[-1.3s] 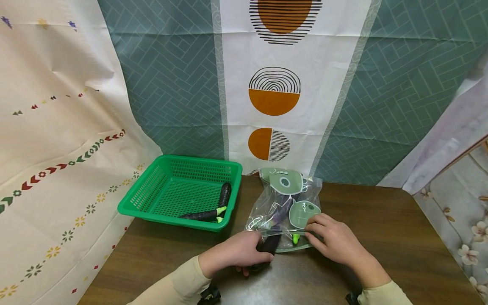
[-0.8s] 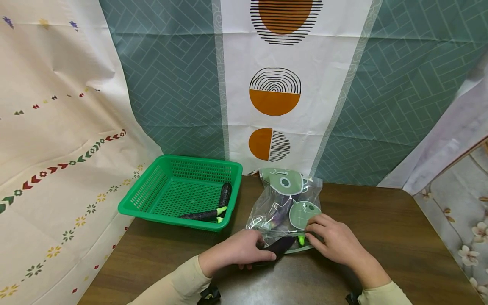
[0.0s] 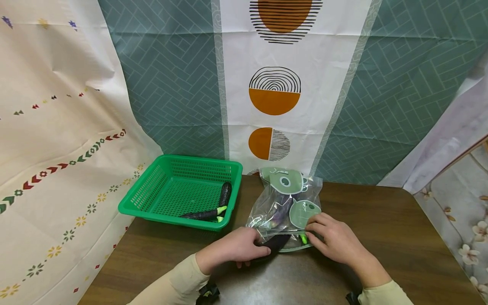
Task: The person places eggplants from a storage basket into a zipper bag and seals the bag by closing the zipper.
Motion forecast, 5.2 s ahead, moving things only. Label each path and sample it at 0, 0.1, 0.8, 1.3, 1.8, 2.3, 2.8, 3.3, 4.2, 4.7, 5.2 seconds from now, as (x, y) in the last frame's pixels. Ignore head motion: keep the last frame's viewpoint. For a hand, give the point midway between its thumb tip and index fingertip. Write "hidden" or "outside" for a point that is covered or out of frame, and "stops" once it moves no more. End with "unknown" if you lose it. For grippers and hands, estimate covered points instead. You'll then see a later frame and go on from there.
dark purple eggplant: (273, 245) (273, 244) (273, 240) (278, 243) (277, 246) (276, 241) (278, 239) (280, 237) (283, 233) (284, 231) (284, 229)
left hand: (261, 255) (261, 255) (265, 257) (268, 256) (262, 260) (267, 258) (270, 259) (274, 258) (274, 256) (276, 254) (282, 251)

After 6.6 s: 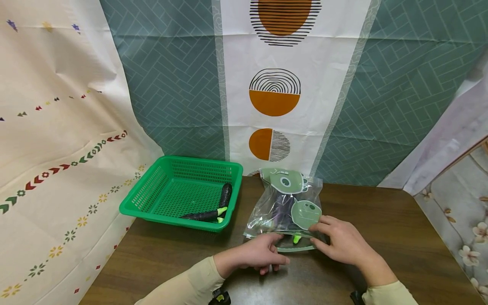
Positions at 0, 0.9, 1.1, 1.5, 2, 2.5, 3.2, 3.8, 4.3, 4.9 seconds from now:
left hand: (285, 249) (280, 246) (274, 235) (257, 213) (238, 197) (219, 192) (206, 201) (199, 211) (195, 218) (195, 219)

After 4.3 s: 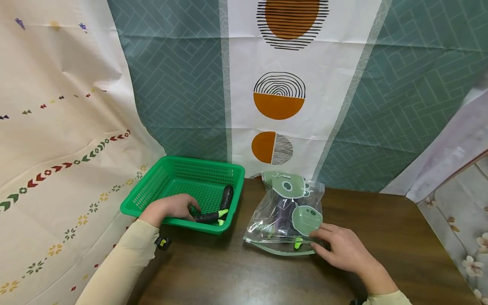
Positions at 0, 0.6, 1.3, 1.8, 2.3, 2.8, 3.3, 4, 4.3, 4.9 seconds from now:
dark purple eggplant: (206, 218) (207, 218) (210, 208) (215, 200) (218, 193) (225, 192) (233, 192) (248, 196) (253, 201) (270, 213)
left hand: (196, 219) (196, 221) (201, 216) (208, 209) (212, 200) (221, 199) (229, 199) (242, 205) (247, 208) (262, 220)

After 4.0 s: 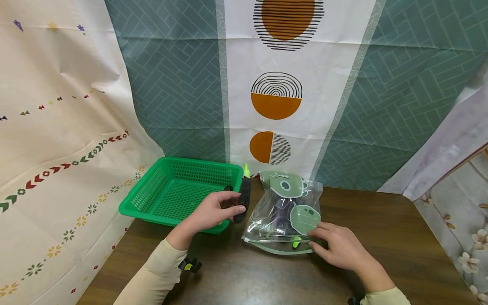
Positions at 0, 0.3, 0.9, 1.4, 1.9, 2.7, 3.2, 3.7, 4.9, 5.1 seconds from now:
dark purple eggplant: (245, 194) (250, 198) (266, 210) (279, 221) (284, 231) (285, 247) (283, 249) (284, 249) (292, 246) (292, 247)
left hand: (240, 204) (245, 208) (260, 219) (269, 233) (274, 240) (275, 251) (272, 254) (272, 255) (282, 256) (280, 256)

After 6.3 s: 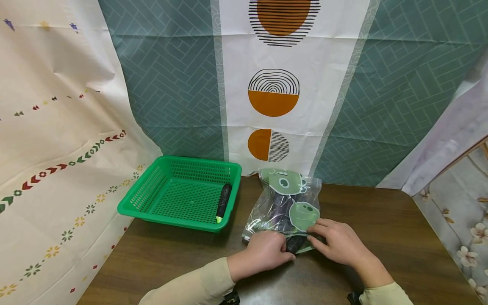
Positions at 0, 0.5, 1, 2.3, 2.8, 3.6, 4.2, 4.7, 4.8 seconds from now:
dark purple eggplant: (297, 241) (299, 238) (301, 236) (304, 227) stops
left hand: (285, 258) (290, 256) (295, 261) (288, 248) (272, 231) (232, 203) (216, 201) (207, 203) (206, 204)

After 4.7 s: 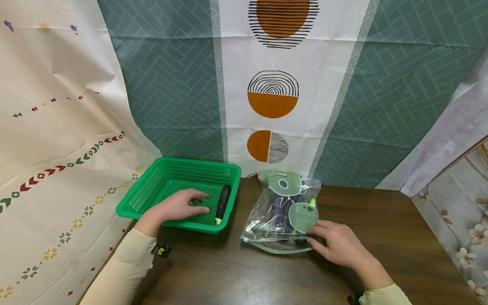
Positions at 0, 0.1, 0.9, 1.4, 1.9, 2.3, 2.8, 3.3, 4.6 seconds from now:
dark purple eggplant: (223, 202) (223, 202) (223, 202) (223, 202) (223, 202) (223, 202) (223, 202) (222, 203) (214, 208)
left hand: (206, 205) (205, 206) (197, 218) (196, 223) (198, 225) (209, 214) (218, 209) (217, 208) (210, 205)

